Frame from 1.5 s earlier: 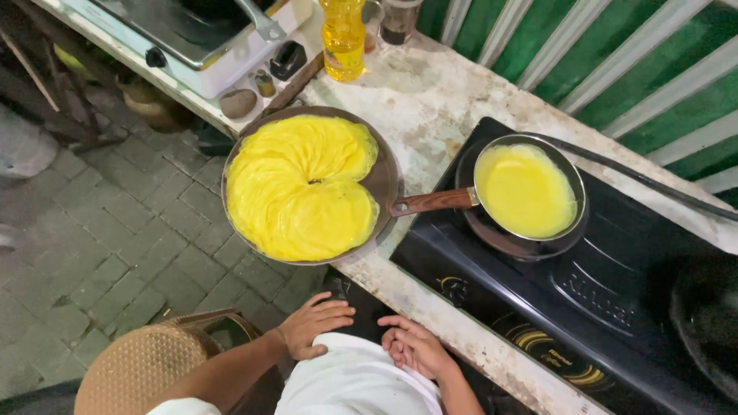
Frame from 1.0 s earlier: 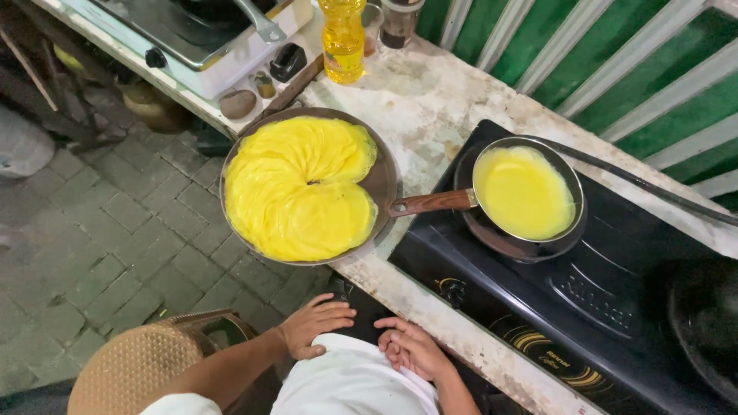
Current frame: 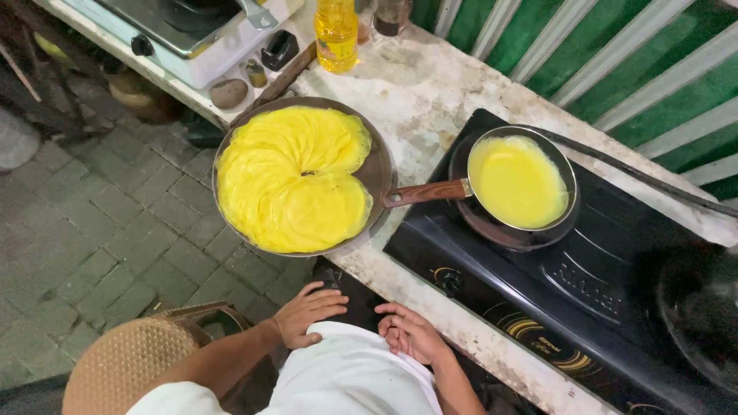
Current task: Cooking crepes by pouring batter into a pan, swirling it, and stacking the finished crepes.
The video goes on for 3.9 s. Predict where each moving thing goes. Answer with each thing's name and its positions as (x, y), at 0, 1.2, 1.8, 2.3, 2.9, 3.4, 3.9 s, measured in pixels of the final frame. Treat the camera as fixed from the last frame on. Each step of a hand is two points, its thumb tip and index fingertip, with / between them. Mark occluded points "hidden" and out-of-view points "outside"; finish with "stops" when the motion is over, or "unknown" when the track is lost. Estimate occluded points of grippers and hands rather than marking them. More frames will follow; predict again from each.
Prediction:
left hand: (321, 339)/(348, 312) (322, 340)/(348, 313) (322, 340)/(348, 314) (322, 341)/(347, 314) (319, 338)/(344, 313) (314, 334)/(332, 310) (317, 341)/(343, 314)

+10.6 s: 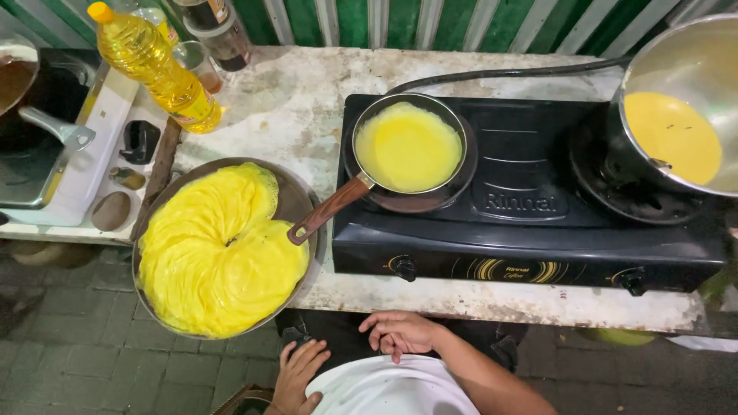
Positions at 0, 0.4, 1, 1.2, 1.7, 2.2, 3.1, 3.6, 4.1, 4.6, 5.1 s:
left hand: (322, 389)/(330, 351) (321, 380)/(332, 344) (323, 379)/(334, 342) (322, 383)/(330, 345) (333, 374)/(334, 344) (325, 381)/(336, 345) (324, 379)/(328, 341) (320, 388)/(334, 349) (315, 387)/(332, 347) (321, 392)/(332, 351) (327, 391)/(335, 349)
right hand: (375, 329)/(361, 330) (374, 330)/(360, 332) (373, 328)/(361, 331) (372, 328)/(360, 329) (373, 331)/(360, 332) (373, 333)/(362, 334) (383, 329)/(369, 327) (380, 334)/(365, 329) (378, 329)/(360, 327) (375, 335)/(361, 334) (390, 337)/(374, 331)

